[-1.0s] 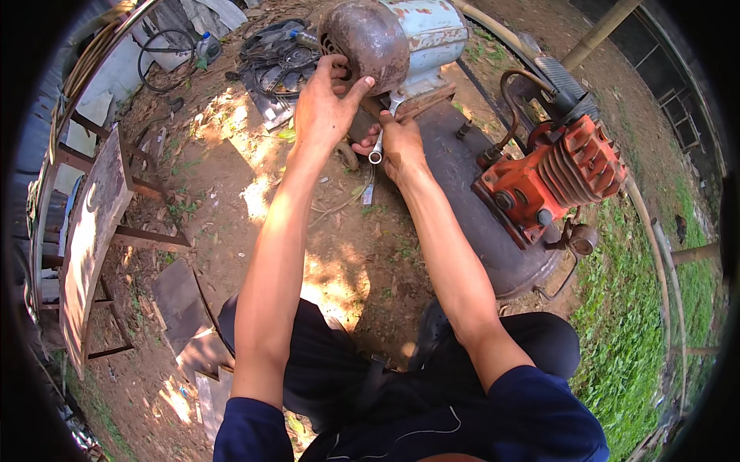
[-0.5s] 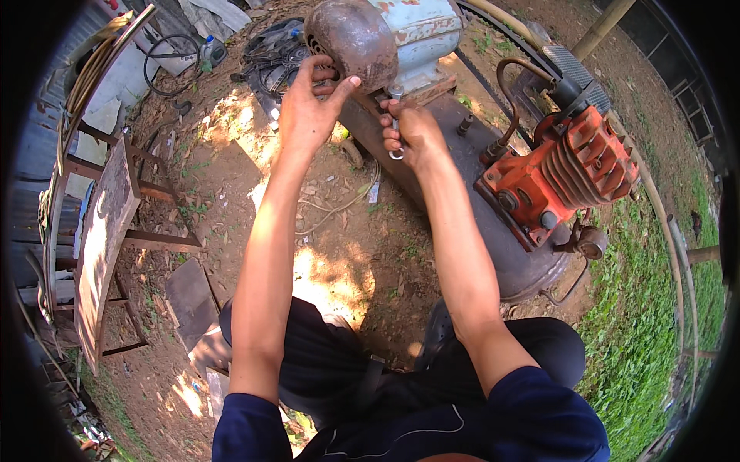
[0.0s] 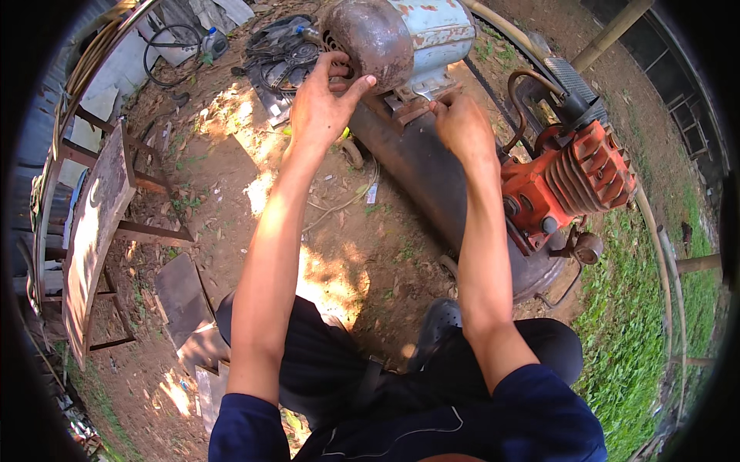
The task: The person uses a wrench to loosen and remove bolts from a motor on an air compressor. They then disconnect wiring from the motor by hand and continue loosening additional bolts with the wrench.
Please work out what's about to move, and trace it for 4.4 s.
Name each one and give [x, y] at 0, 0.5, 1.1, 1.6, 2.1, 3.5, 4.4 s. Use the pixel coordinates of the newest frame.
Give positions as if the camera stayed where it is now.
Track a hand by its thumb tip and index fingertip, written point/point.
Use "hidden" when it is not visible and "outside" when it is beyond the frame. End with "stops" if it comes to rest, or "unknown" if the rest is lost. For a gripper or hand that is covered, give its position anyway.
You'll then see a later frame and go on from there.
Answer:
silver combination wrench: [432, 105] [381, 125] [424, 100] [430, 121] [392, 128] [400, 129] [405, 135]
right hand: [431, 106]/[440, 108] [387, 107]/[383, 111] [419, 102]/[424, 114] [427, 119]/[428, 120] [393, 105]/[390, 107] [402, 113]/[401, 109] [401, 130]/[407, 118]

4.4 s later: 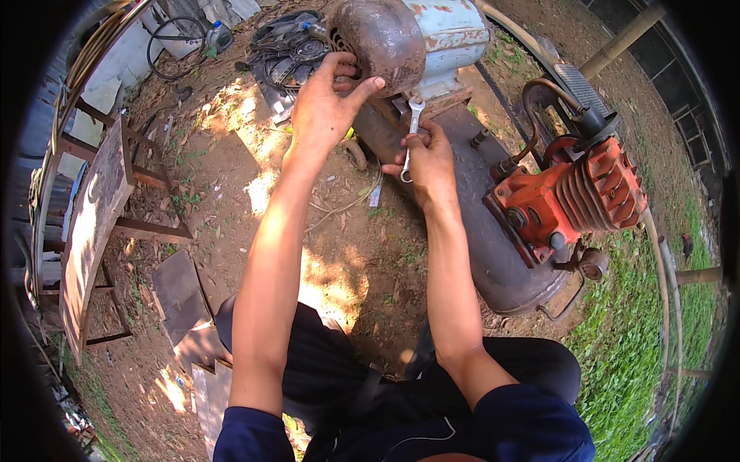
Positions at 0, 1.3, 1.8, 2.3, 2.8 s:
silver combination wrench: [413, 140] [439, 117] [431, 125] [446, 128] [426, 123]
left hand: [382, 85]/[351, 63] [393, 99]/[400, 103] [392, 97]/[407, 100] [397, 94]/[410, 98] [401, 94]/[403, 97]
right hand: [409, 135]/[416, 123] [441, 118]/[441, 121] [427, 127]/[434, 137] [441, 127]/[440, 134] [421, 122]/[422, 135]

